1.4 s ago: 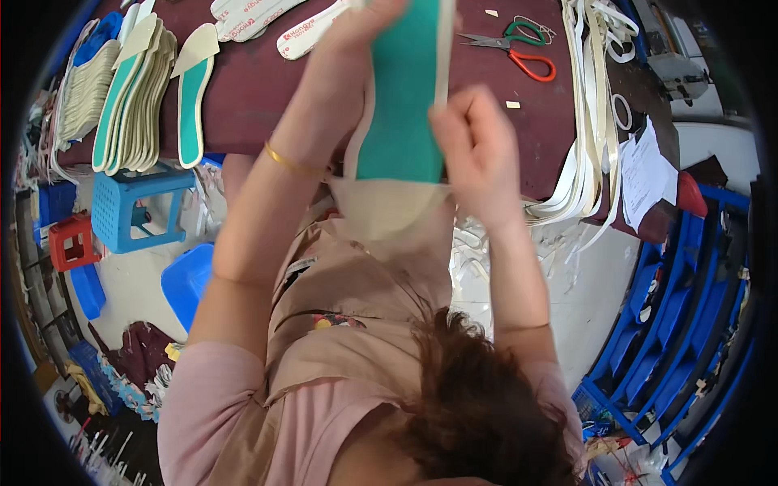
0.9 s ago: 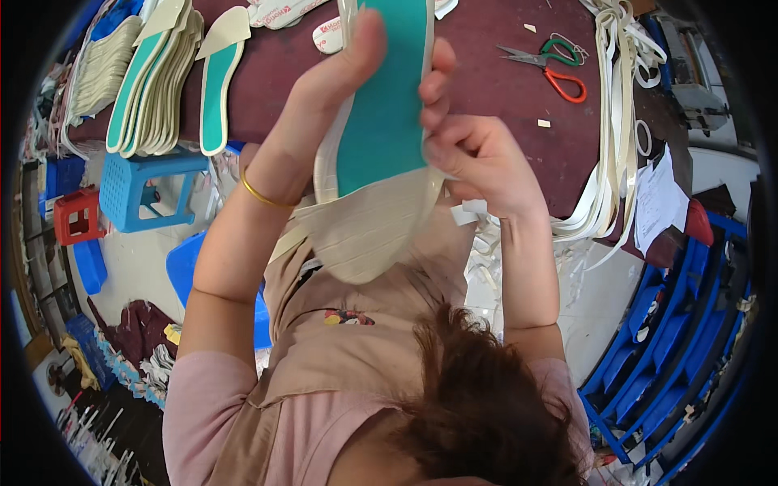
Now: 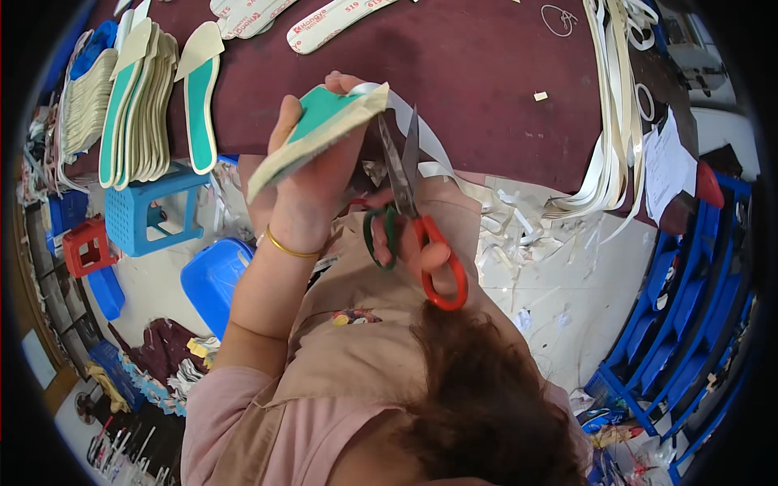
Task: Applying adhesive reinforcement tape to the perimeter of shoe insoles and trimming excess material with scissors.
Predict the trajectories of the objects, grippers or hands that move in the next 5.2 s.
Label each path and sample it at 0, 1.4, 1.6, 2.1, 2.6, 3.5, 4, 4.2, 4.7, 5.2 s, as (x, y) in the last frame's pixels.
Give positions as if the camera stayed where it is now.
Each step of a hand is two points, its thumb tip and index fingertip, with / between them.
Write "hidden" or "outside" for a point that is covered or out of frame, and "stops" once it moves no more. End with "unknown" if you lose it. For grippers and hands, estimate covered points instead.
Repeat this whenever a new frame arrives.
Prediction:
green insole with cream toe cap: (322, 122) (363, 159) (368, 178) (470, 241) (415, 127) (196, 123) stops
scissors with red and green handles: (407, 213) (502, 45) stops
cream tape strip: (425, 140) (509, 144) (509, 144) (509, 144) (509, 144) (466, 181) (364, 180) (337, 200) (366, 170) (436, 198)
left hand: (279, 94)/(326, 76) (387, 119)/(403, 101) (283, 51)/(379, 49) (373, 198)/(398, 175) (419, 136)/(389, 103) (491, 129)/(507, 156) (378, 126)/(407, 140) (352, 141)/(382, 156) (193, 123)/(220, 111) (457, 206)/(439, 200)
right hand: (409, 252)/(364, 204) (377, 182)/(387, 201) (388, 202)/(371, 203) (437, 169)/(412, 187) (446, 131)/(446, 120) (480, 194)/(488, 166) (417, 185)/(403, 175) (410, 219)/(412, 220) (618, 260)/(619, 258) (488, 143)/(469, 132)

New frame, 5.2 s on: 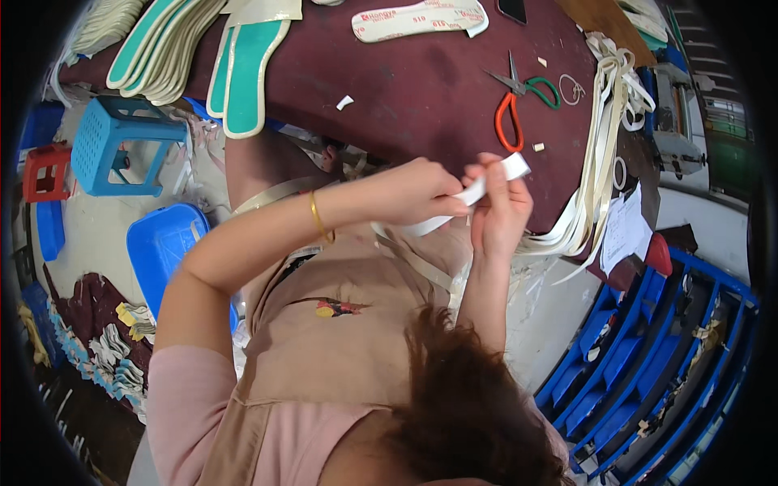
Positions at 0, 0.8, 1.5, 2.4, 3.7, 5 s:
green insole with cream toe cap: (419, 19) (366, 156) (376, 152) (378, 76) (367, 172) (341, 74)
cream tape strip: (468, 197) (399, 194) (412, 208) (399, 197) (419, 202) (464, 70)
left hand: (461, 215)/(440, 207) (377, 103)/(396, 114) (396, 126)/(392, 114) (394, 88)/(406, 105) (413, 115)/(398, 141) (315, 22)/(362, 24)
right hand: (499, 168)/(481, 155) (428, 110)/(424, 103) (424, 132)/(420, 130) (412, 93)/(408, 116) (434, 142)/(430, 144) (516, 116)/(537, 102)

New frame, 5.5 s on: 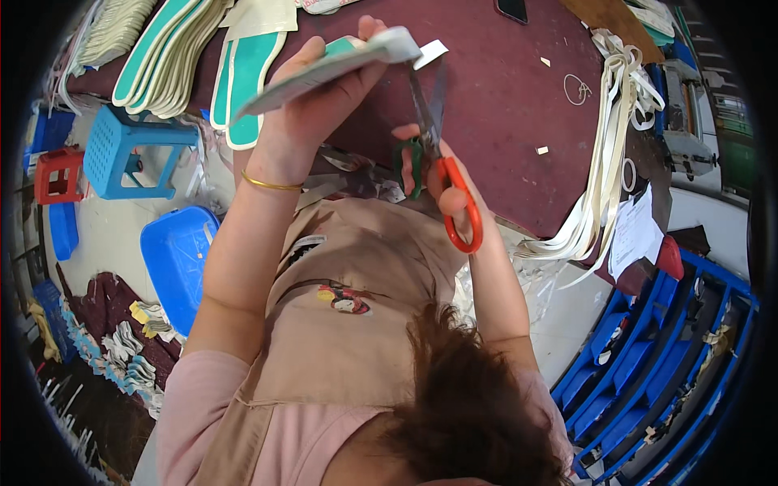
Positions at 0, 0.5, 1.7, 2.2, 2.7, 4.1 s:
green insole with cream toe cap: (331, 67) (327, 105) (412, 184) (395, 123) (227, 65) (203, 74)
scissors with red and green handles: (434, 152) (506, 96) (526, 98) stops
cream tape strip: (429, 53) (429, 53) (429, 53) (412, 69) (399, 81) hidden
left hand: (317, 36)/(359, 24) (341, 41)/(366, 33) (390, 44)/(392, 24) (414, 91)/(424, 82) (276, 90)/(250, 57) (333, 170)/(342, 140)
right hand: (457, 204)/(403, 132) (481, 118)/(497, 96) (437, 136)/(403, 150) (473, 98)/(437, 89) (358, 128)/(368, 100) (444, 194)/(453, 181)

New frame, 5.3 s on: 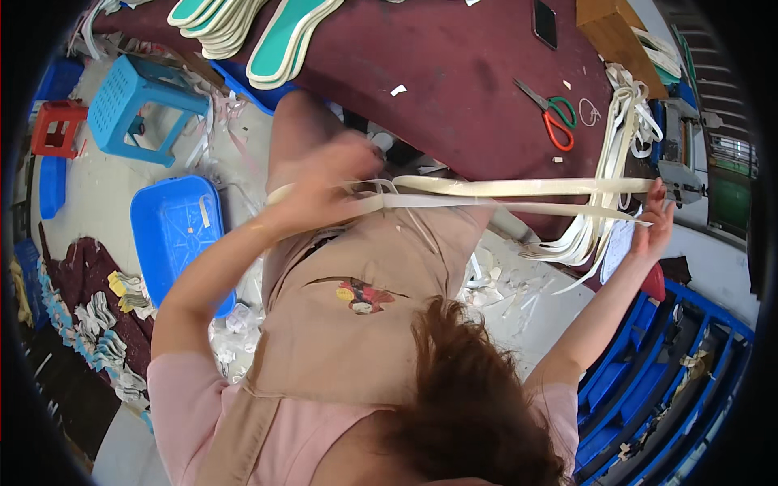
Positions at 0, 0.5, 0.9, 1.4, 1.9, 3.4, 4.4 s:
scissors with red and green handles: (550, 112) (550, 112) (550, 112) (550, 112) (550, 112) (550, 112) (425, 209)
cream tape strip: (511, 188) (555, 239) (667, 348) (612, 285) (518, 270) (462, 228) (385, 166)
left hand: (335, 200)/(347, 178) (375, 178)/(365, 176) (343, 181)/(347, 171) (546, 140)/(579, 162) (526, 249)/(518, 258) (262, 77)/(283, 83) (370, 172)/(362, 181)

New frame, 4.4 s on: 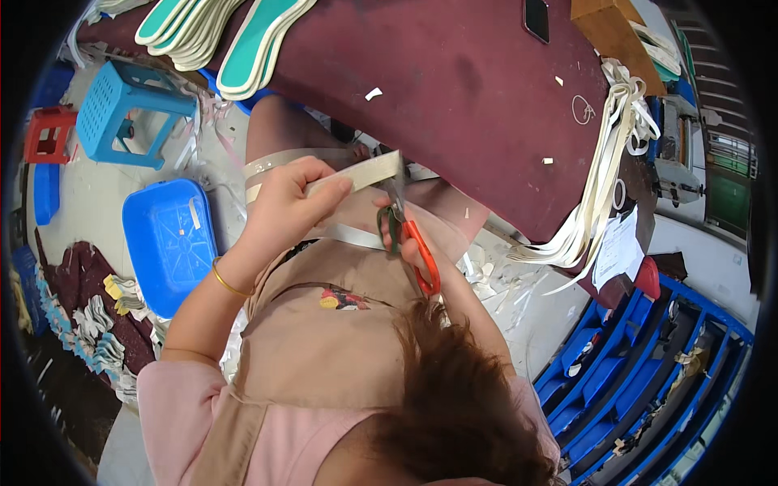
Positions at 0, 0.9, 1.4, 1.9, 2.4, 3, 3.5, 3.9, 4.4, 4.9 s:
green insole with cream toe cap: hidden hidden hidden outside (388, 95) (377, 137) (370, 132) (385, 110) (427, 83) (404, 49)
scissors with red and green handles: (402, 221) (536, 85) stops
cream tape strip: (362, 176) (442, 162) (430, 164) (426, 177) (443, 206) (404, 208) (376, 217) (414, 183) (422, 201) (409, 241)
left hand: (346, 183)/(340, 191) outside outside outside (392, 110)/(383, 93) (397, 112)/(397, 104) (410, 93)/(402, 98) (391, 49)/(402, 69) (439, 95)/(437, 80) (399, 45)/(414, 69)
right hand: (393, 247)/(384, 202) (507, 112)/(501, 109) (499, 105)/(494, 103) (494, 109)/(490, 103) (454, 91)/(441, 94) (416, 121)/(417, 118) (409, 133)/(409, 129) (431, 118)/(419, 131) (493, 65)/(445, 91) (411, 152)/(413, 164)

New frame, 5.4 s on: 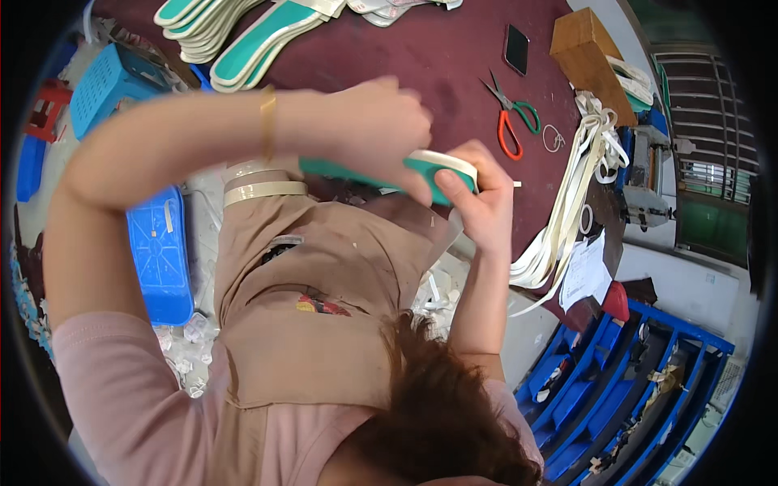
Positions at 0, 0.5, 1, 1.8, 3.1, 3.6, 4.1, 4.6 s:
green insole with cream toe cap: (383, 170) (411, 168) (401, 148) (341, 98) (357, 107) (385, 131) (368, 181) (451, 142)
scissors with red and green handles: (509, 111) (509, 111) (509, 111) (513, 115) (471, 93) (471, 93) (471, 93) hidden
cream tape strip: (450, 231) (445, 188) (434, 181) (415, 170) hidden hidden hidden hidden
left hand: (455, 165)/(423, 117) (458, 160)/(426, 169) (445, 85)/(447, 114) (334, 43)/(359, 48) (369, 57)/(381, 54) (431, 88)/(434, 95) (417, 77)/(430, 102) (424, 175)/(417, 178)
right hand: (438, 178)/(443, 165) (457, 180)/(453, 180) (422, 156)/(424, 169) (507, 139)/(523, 134) (404, 172)/(414, 178) (411, 158)/(407, 185) (378, 175)/(370, 167) (496, 135)/(471, 114)

